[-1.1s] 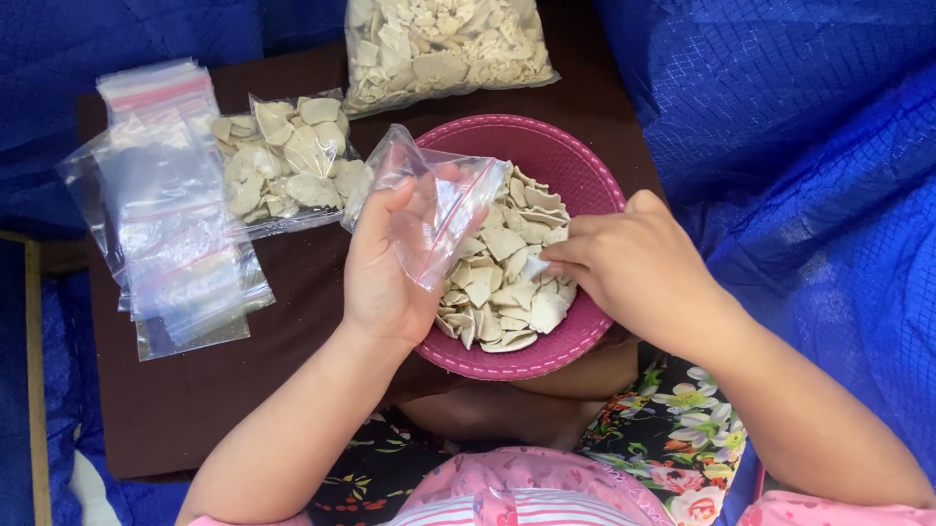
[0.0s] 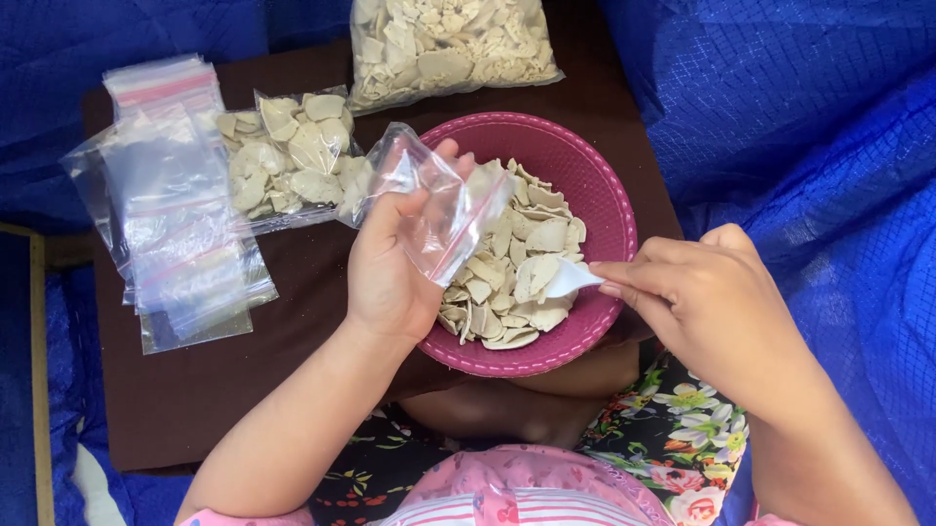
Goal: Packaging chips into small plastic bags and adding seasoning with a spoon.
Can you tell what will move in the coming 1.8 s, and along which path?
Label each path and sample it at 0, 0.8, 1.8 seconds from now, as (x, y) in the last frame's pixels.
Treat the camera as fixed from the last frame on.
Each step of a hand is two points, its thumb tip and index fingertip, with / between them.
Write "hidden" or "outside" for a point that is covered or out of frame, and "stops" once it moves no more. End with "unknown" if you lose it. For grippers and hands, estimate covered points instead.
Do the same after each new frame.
small clear zip bag: (434, 202) (423, 207) (458, 203)
white plastic spoon: (570, 276) (533, 260) (519, 204)
spoonful of pale chips: (537, 276) (496, 261) (475, 213)
left hand: (413, 204)/(419, 145) (397, 196)/(385, 142) (453, 203)/(441, 129)
right hand: (611, 292)/(594, 276) (598, 280)/(570, 257) (574, 213)/(557, 194)

